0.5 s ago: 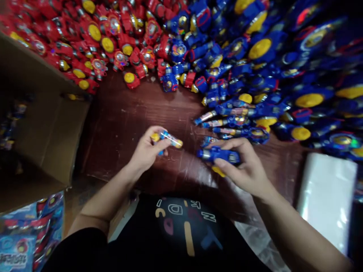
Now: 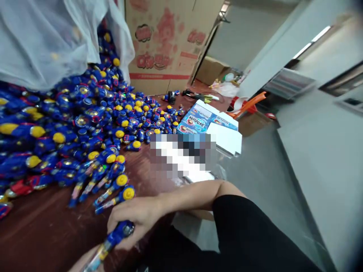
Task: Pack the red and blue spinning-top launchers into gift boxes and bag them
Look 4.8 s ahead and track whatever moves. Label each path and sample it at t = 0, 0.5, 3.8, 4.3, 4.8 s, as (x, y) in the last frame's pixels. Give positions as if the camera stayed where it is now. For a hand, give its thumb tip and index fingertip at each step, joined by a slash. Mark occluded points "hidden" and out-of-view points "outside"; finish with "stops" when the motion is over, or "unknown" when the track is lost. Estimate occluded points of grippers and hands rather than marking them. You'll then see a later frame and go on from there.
blue launcher with yellow dial: (120, 233) (125, 235) hidden hidden (148, 171)
candy tube with yellow cap: outside outside hidden hidden (136, 178)
right hand: (118, 269)/(110, 239) (129, 260)/(110, 224) unknown

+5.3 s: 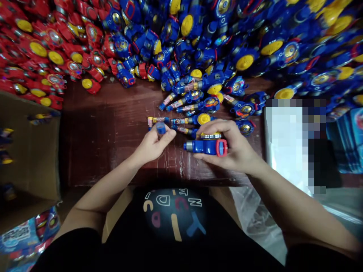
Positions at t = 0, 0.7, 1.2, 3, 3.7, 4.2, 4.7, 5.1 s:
blue launcher with yellow dial: (209, 147) (203, 156) (214, 167) hidden hidden hidden hidden hidden
blue launcher with yellow dial: hidden hidden hidden (250, 125) (208, 141) (187, 117) stops
blue launcher with yellow dial: hidden hidden hidden hidden hidden hidden (251, 128) (212, 156)
candy tube with yellow cap: (162, 130) (170, 144) (181, 160) hidden hidden hidden hidden hidden
candy tube with yellow cap: (150, 123) (150, 123) (150, 123) (169, 137) (187, 141) (168, 116) stops
candy tube with yellow cap: (161, 119) (161, 119) (161, 119) (161, 119) (161, 119) (162, 126) (165, 135) (180, 158)
left hand: (174, 131)/(170, 136) (178, 147)/(173, 142) (187, 167)/(183, 169) (172, 144)/(178, 133) (184, 144)/(193, 132) (162, 125)/(165, 108) (167, 137)/(164, 129) (192, 168)/(186, 164)
right hand: (196, 160)/(207, 136) (189, 161)/(194, 148) (203, 173)/(206, 157) (219, 141)/(221, 122) (202, 144)/(198, 131) (256, 110)/(251, 87) (226, 152)/(229, 126) (201, 166)/(205, 151)

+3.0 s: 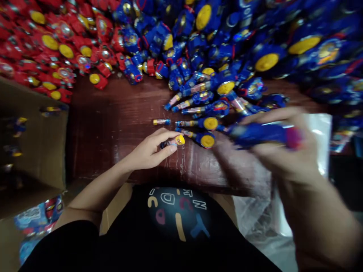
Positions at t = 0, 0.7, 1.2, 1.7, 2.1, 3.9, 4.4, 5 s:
blue launcher with yellow dial: (264, 136) (214, 146) (193, 120) stops
blue launcher with yellow dial: hidden hidden hidden (264, 143) (215, 167) hidden hidden hidden
blue launcher with yellow dial: hidden hidden hidden hidden hidden hidden (318, 57) (217, 169)
candy tube with yellow cap: (172, 141) (191, 146) (174, 116) stops
candy tube with yellow cap: (162, 122) (162, 122) (164, 129) (168, 138) (182, 165) hidden hidden hidden
left hand: (174, 148)/(182, 138) (188, 149)/(197, 138) (167, 125)/(171, 108) (170, 141)/(168, 132) (193, 177)/(188, 170) unknown
right hand: (225, 152)/(230, 132) (206, 153)/(204, 137) (272, 116)/(270, 90) (232, 164)/(239, 138) (203, 176)/(209, 162) unknown

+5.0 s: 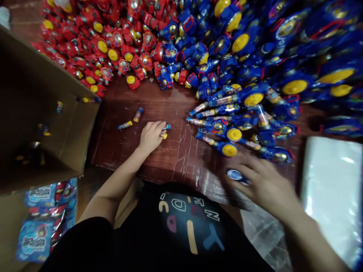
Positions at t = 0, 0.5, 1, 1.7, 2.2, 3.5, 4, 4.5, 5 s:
blue launcher with yellow dial: (238, 177) (212, 165) (205, 176) hidden hidden hidden hidden hidden hidden
blue launcher with yellow dial: hidden hidden hidden (356, 125) hidden (230, 171) hidden hidden hidden
blue launcher with yellow dial: hidden hidden hidden hidden hidden hidden hidden outside (332, 136)
candy tube with yellow cap: hidden (176, 156) (184, 171) hidden hidden hidden hidden hidden hidden
candy tube with yellow cap: (125, 125) (125, 125) (125, 125) (140, 124) (185, 152) (213, 158) hidden hidden hidden
candy tube with yellow cap: hidden (161, 128) (161, 128) (161, 128) (161, 128) (161, 128) (160, 128) (167, 132) (190, 144)
candy tube with yellow cap: (164, 127) (182, 120) stops
left hand: (163, 130)/(163, 122) (178, 161)/(176, 155) (180, 168)/(190, 167) (142, 128)/(138, 124) (182, 157)/(183, 155) (206, 148)/(200, 160) (163, 132)/(164, 125) (170, 136)/(170, 123) (195, 147)/(186, 140)
right hand: (221, 175)/(220, 167) (201, 171)/(201, 157) (187, 174)/(192, 172) (313, 129)/(334, 119) unknown

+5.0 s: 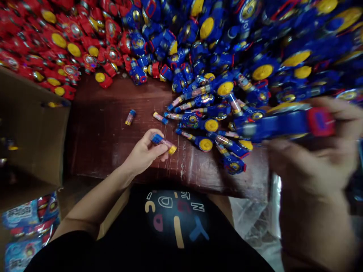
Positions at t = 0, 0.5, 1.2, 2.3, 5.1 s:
blue launcher with yellow dial: (286, 124) (209, 155) (217, 139) hidden hidden
candy tube with yellow cap: (164, 144) (171, 154) (185, 137) hidden hidden
candy tube with yellow cap: (130, 117) (130, 117) (130, 117) (158, 131) hidden
left hand: (168, 146)/(162, 139) (180, 160)/(183, 154) (177, 143)/(186, 132) (157, 127)/(150, 126) (101, 111)/(100, 106)
right hand: (267, 145)/(310, 109) (196, 166)/(199, 147) (207, 142)/(210, 130) (225, 151)/(225, 132) (288, 74)/(331, 47)

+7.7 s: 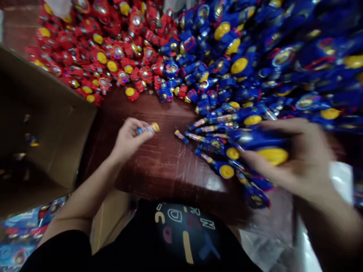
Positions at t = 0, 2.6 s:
left hand: (149, 132)/(141, 127) (172, 151)/(168, 148)

